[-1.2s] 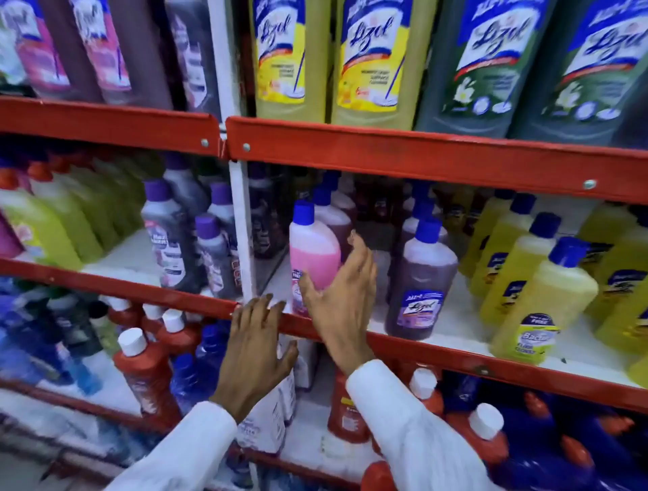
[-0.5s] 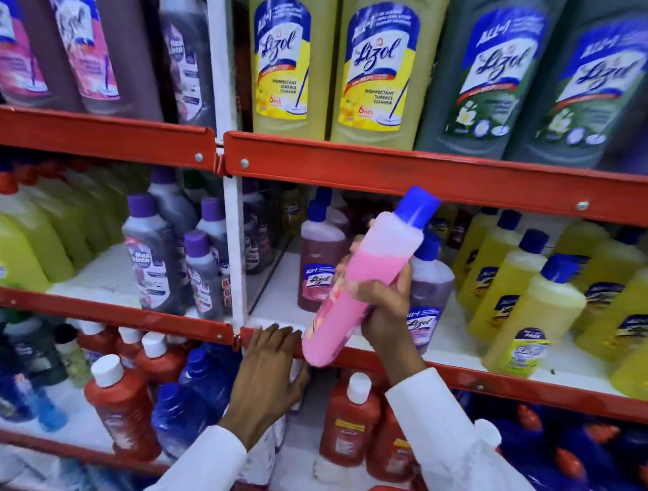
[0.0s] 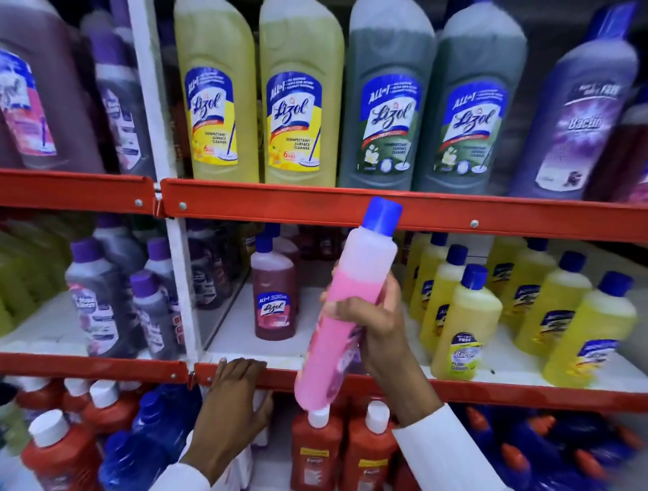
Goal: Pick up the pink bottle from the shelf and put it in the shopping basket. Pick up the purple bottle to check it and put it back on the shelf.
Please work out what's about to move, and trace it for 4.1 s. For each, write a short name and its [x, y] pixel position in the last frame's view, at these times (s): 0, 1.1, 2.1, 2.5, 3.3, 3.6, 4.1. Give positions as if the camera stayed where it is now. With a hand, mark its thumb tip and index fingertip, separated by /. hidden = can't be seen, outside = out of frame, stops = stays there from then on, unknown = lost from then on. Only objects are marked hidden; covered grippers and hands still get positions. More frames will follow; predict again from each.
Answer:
pink bottle with blue cap: [347, 306] outside outside stops
purple Lizol bottle: [365, 315] [365, 315] [365, 315] [363, 311] [443, 341] [433, 308] [395, 301]
left hand: [272, 399]/[267, 370] outside [359, 455]/[362, 432] [326, 400]/[321, 361] [325, 398]/[325, 369] stops
right hand: [328, 313]/[334, 267] outside [417, 459]/[407, 448] [342, 344]/[393, 316] [468, 339]/[409, 286] [405, 315]/[431, 279] [359, 300]/[417, 283]

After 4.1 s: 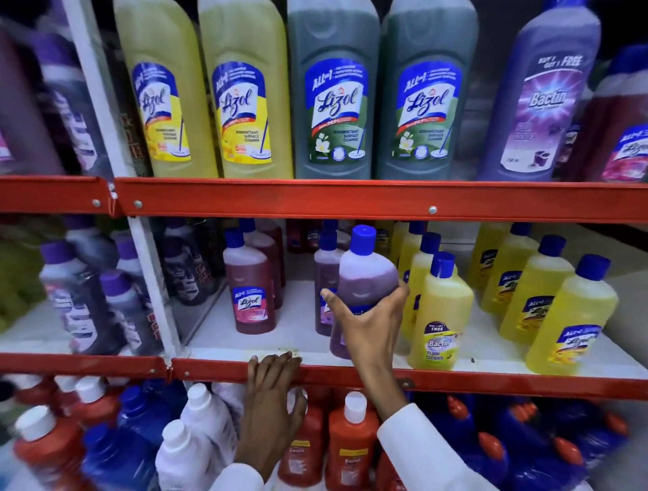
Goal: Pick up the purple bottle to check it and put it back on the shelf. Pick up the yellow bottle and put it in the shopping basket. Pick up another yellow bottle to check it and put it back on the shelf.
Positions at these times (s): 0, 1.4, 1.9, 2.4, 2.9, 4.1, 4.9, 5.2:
purple Lizol bottle: [362, 292] [336, 309] stops
yellow Bactin bottle: [441, 314] [443, 309] [496, 304] [540, 309] [524, 385] outside outside outside
left hand: [300, 391]/[301, 362] [395, 395]/[394, 365] [403, 403]/[410, 370] [403, 402]/[412, 368] [525, 470]/[500, 419] outside [486, 412]/[475, 366] [484, 413]/[476, 367]
right hand: [324, 292]/[385, 273] [417, 329]/[477, 316] [475, 306]/[474, 287] [508, 305]/[500, 276] [482, 404]/[516, 347] outside [531, 330]/[608, 319] [553, 318]/[613, 296]

